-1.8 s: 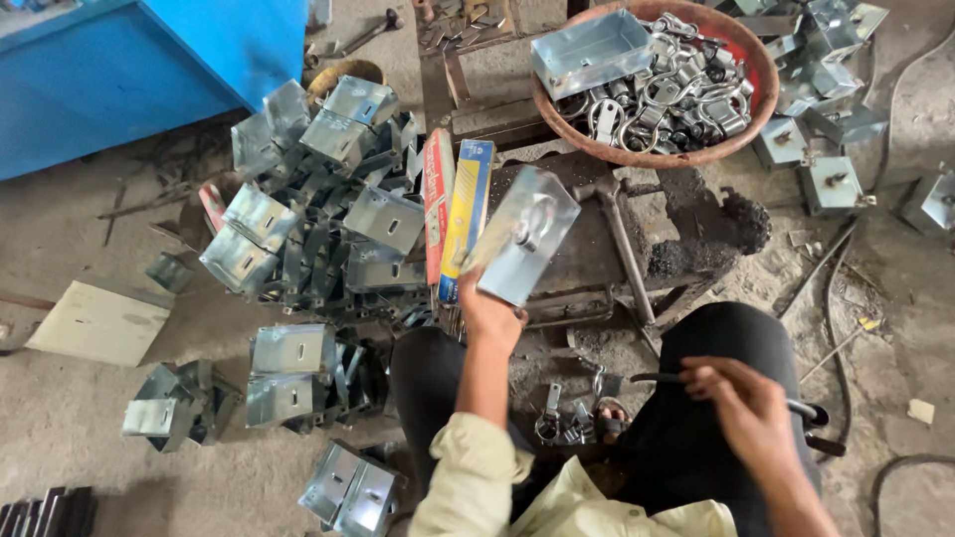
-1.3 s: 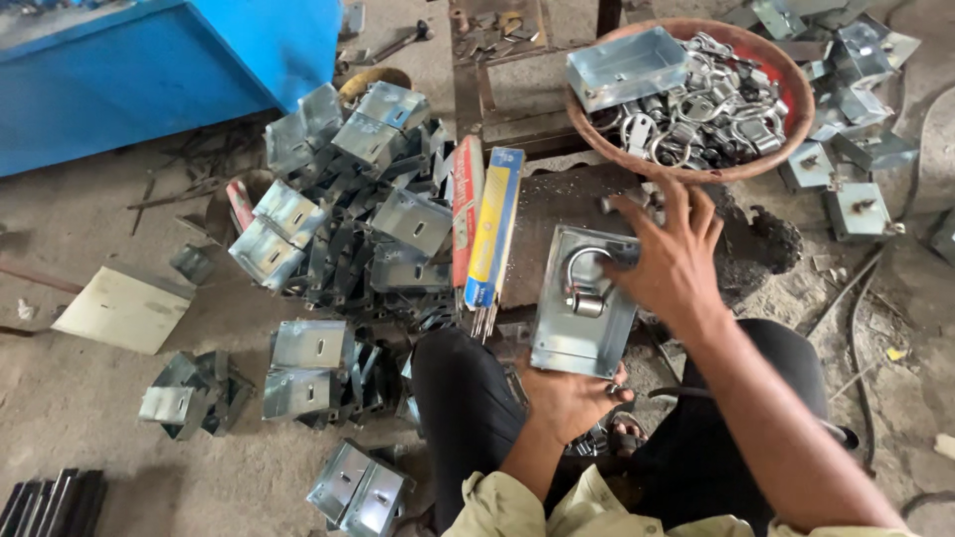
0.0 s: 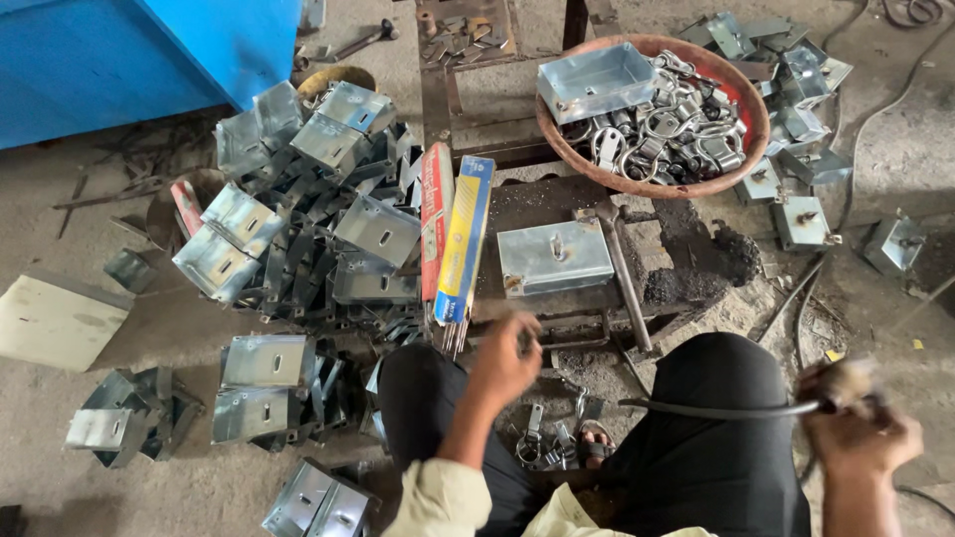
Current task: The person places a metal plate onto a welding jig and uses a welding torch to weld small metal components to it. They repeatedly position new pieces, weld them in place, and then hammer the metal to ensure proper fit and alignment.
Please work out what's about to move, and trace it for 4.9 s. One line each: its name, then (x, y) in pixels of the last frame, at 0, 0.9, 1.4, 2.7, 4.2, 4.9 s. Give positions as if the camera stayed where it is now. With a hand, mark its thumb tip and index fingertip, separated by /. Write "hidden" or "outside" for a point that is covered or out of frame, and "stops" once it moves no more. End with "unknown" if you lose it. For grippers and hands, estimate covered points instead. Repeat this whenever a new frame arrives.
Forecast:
welding electrode holder with rod: (845, 385) (730, 347) (711, 357) (728, 343) (529, 390) (500, 380)
left hand: (537, 350)/(538, 336) (587, 430)/(585, 414) (584, 429)/(579, 414) (589, 431)/(584, 413) (570, 458)/(570, 444) (579, 458)/(579, 442)
right hand: (909, 417)/(879, 401) (679, 372)/(766, 342) (669, 389)/(744, 349) (691, 385)/(749, 342) (525, 434)/(526, 388) (515, 440)/(498, 378)

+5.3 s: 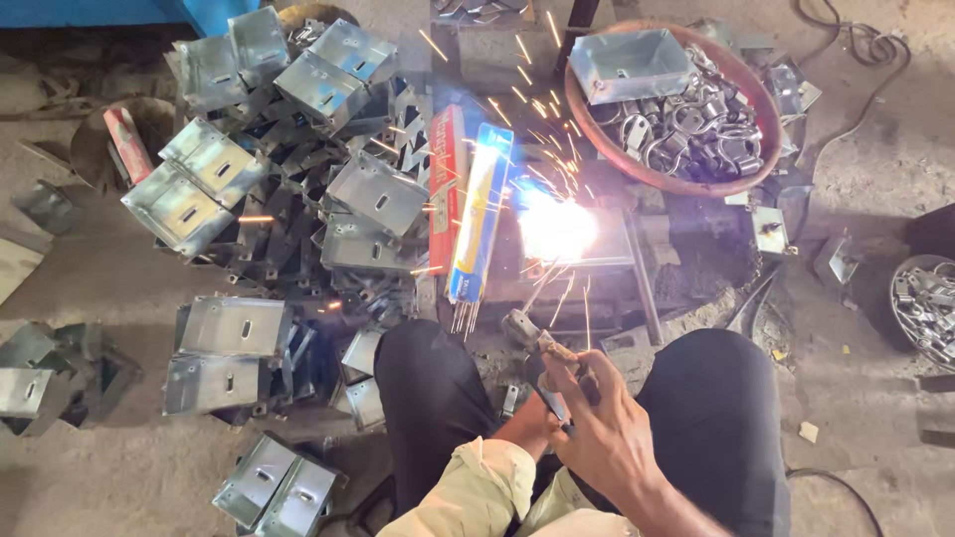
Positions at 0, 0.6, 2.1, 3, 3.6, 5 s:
galvanized metal box with ring latch: (576, 239) (576, 239) (570, 248) outside hidden hidden
welding electrode holder with rod: (548, 358) (550, 355) (777, 463) hidden hidden hidden
left hand: (578, 427)/(575, 412) (588, 419)/(585, 404) (525, 297)/(513, 212) (641, 147)/(616, 112) (372, 499)/(344, 495) (324, 266)/(322, 255)
right hand: (558, 421)/(548, 359) (557, 427)/(553, 355) (781, 445)/(727, 461) (758, 419)/(751, 399) (592, 394)/(581, 377) (550, 437)/(538, 406)

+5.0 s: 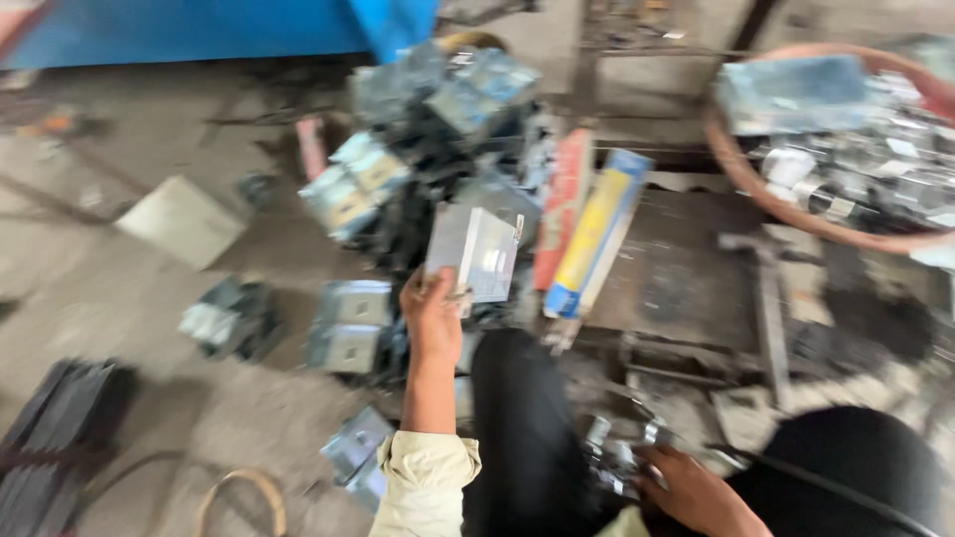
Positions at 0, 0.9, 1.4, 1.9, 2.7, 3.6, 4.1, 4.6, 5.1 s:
slotted galvanized metal box: (473, 254) (664, 273) (656, 336) (654, 356) (667, 351) (671, 327) (635, 232) (663, 275) (659, 264)
steel hammer: (770, 306) (770, 306) (770, 306) (770, 306) (770, 306) (754, 312) (764, 350) (732, 295) (732, 295)
metal ring latch: hidden hidden (866, 163) (779, 333) (674, 328) (667, 333) hidden hidden hidden
left hand: (443, 271)/(442, 261) (697, 346)/(692, 291) (618, 352)/(633, 356) (624, 358)/(622, 307) (664, 334)/(664, 295) (701, 372)/(677, 361) (614, 199)/(613, 212) (651, 329)/(624, 349) (662, 249)/(660, 245)
right hand: (641, 481)/(632, 445) (843, 227)/(844, 197) (862, 171)/(863, 158) (804, 319)/(803, 303) (694, 313)/(688, 301) (748, 391)/(755, 382) (741, 406)/(746, 392) (881, 412)/(888, 395) outside

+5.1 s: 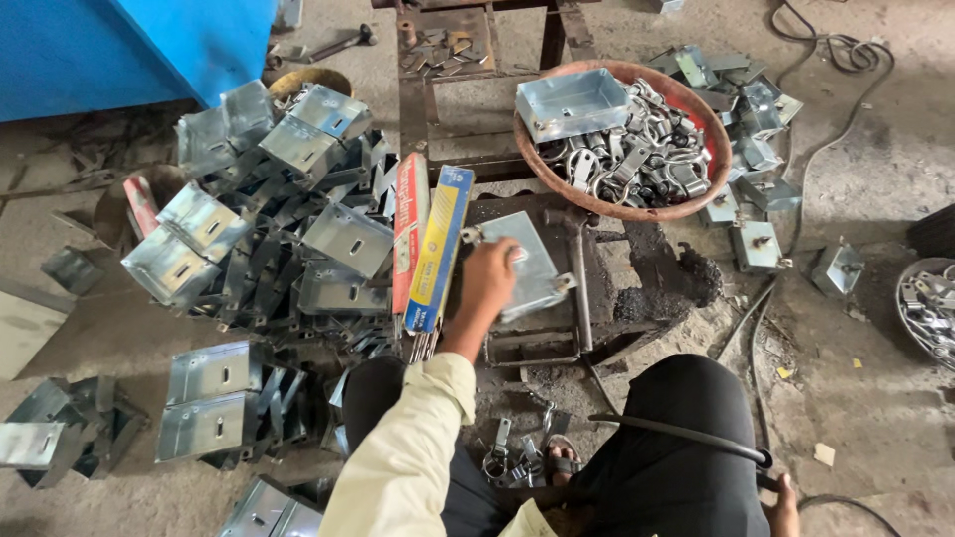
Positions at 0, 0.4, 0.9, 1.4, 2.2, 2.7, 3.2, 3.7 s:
slotted galvanized metal box: (521, 264) (500, 261) (506, 258) stops
welding electrode holder with rod: (767, 474) (832, 419) (822, 398) (648, 381) (627, 381) (617, 377) stops
right hand: (768, 462)/(725, 478) (869, 401)/(833, 386) (831, 404)/(828, 385) (608, 399)/(658, 374) (587, 400)/(646, 375) (579, 402)/(636, 373) stops

